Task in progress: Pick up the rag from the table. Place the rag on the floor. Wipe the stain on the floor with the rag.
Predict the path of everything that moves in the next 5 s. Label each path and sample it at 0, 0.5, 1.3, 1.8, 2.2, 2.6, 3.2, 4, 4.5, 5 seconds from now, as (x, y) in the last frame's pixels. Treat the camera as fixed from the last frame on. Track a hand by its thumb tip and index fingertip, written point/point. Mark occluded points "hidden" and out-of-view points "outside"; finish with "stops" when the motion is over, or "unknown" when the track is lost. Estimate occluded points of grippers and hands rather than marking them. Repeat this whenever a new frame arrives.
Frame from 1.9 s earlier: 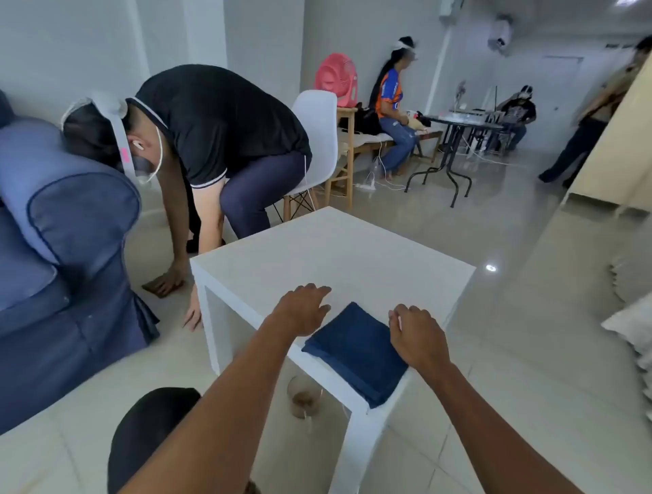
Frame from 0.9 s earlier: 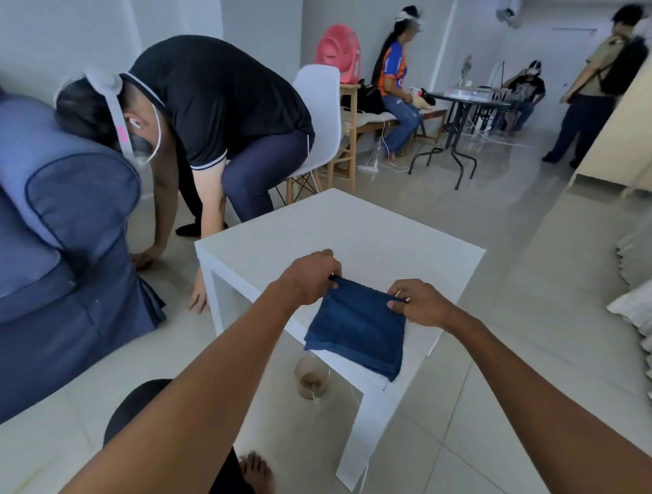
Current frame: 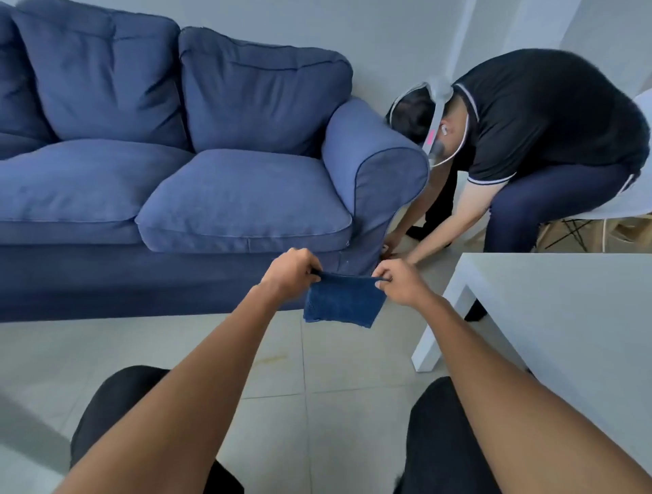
dark blue rag: (344, 299) (305, 382) (299, 360) (304, 359) (296, 351) (295, 363) (280, 358) (273, 357) (270, 361) (269, 370)
left hand: (313, 277)/(318, 275) (276, 369)/(279, 367) (255, 350)/(241, 331) (228, 382)/(194, 363) (227, 382)/(193, 364) (228, 382)/(195, 364) (222, 386)/(190, 366) stops
right hand: (380, 288)/(376, 286) (334, 365)/(326, 366) (294, 342)/(302, 328) (282, 361)/(288, 341) (272, 349)/(282, 330) (273, 362)/(280, 342) (256, 359)/(264, 340) (250, 358)/(257, 339) (247, 363)/(253, 344) (246, 378)/(248, 356)

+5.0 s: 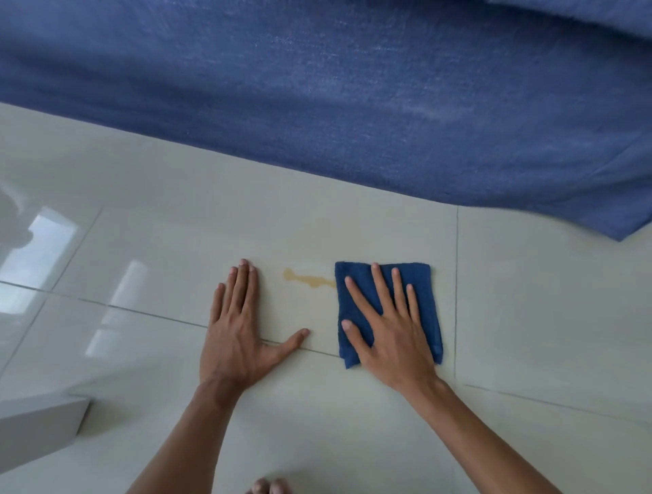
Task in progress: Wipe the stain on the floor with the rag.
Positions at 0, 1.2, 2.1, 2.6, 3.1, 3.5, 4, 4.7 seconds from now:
dark blue rag: (388, 313) (363, 275) (354, 283) (352, 294) (347, 293) (338, 273) (336, 272) (316, 253)
left hand: (306, 329)/(249, 269) (304, 327)/(248, 268) (289, 338)/(237, 268) (284, 334)/(230, 267) (278, 327)/(229, 268) (272, 321)/(229, 267) (272, 319)/(224, 266) (277, 326)/(221, 268)
right hand: (349, 319)/(356, 278) (331, 294)/(323, 255) (326, 310)/(306, 275) (328, 322)/(306, 292) (326, 309)/(305, 279) (303, 279)/(299, 243) (301, 279)/(288, 243) (274, 265)/(284, 223)

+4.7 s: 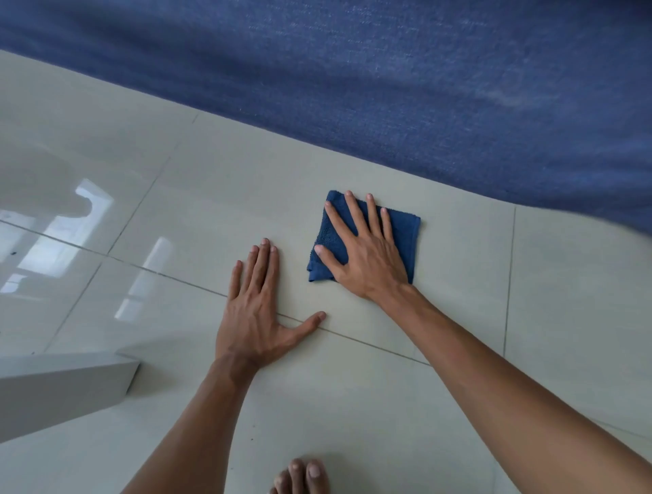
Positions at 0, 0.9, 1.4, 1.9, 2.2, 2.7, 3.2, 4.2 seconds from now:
dark blue rag: (365, 241) (366, 247) (424, 293) (468, 298) (474, 332) (457, 339) (433, 328) (402, 259)
left hand: (323, 311)/(269, 247) (322, 311)/(271, 249) (324, 312)/(273, 250) (353, 302)/(302, 245) (355, 302)/(303, 246) (355, 304)/(303, 245) (332, 314)/(295, 241) (337, 319)/(289, 238)
right hand: (321, 249)/(333, 208) (323, 258)/(336, 214) (377, 291)/(395, 248) (426, 298)/(441, 255) (424, 337)/(436, 285) (409, 348)/(416, 295) (387, 337)/(397, 284) (362, 270)/(361, 226)

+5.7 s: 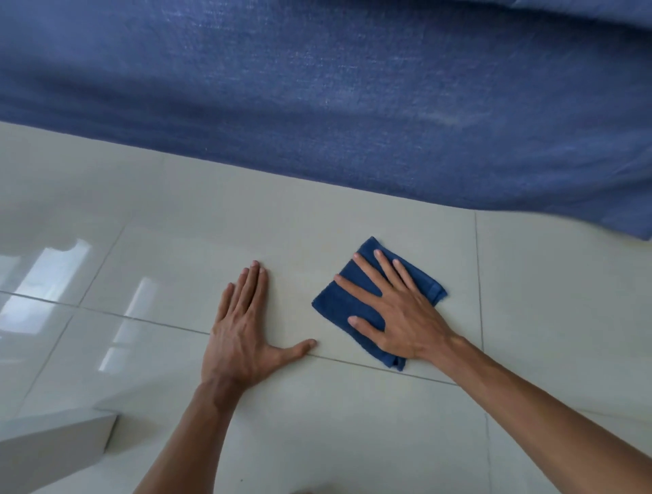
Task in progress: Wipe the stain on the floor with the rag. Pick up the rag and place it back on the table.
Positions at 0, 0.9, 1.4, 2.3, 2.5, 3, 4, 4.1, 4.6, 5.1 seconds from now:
dark blue rag: (380, 303) (422, 347) (419, 344) outside hidden hidden hidden hidden hidden hidden
left hand: (317, 340)/(260, 266) (337, 325)/(280, 277) (377, 304)/(368, 289) outside unknown
right hand: (356, 314)/(346, 274) (393, 340)/(408, 300) (441, 296)/(430, 287) outside unknown

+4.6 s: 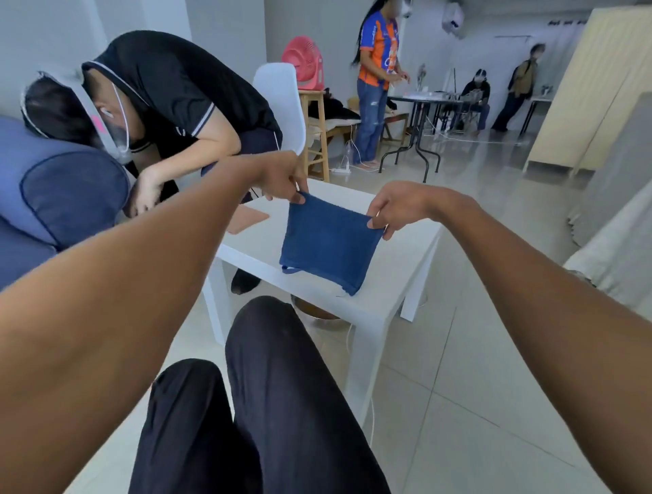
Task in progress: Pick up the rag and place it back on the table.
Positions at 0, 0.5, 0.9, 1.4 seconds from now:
dark blue rag: (328, 241) (345, 277) (355, 282) (365, 279)
left hand: (300, 201)/(305, 202) (320, 236)/(324, 235) (338, 244)/(343, 242) (343, 243)/(348, 239)
right hand: (369, 226)/(375, 229) (385, 258)/(386, 261) (397, 269)/(396, 265) (399, 268)/(400, 262)

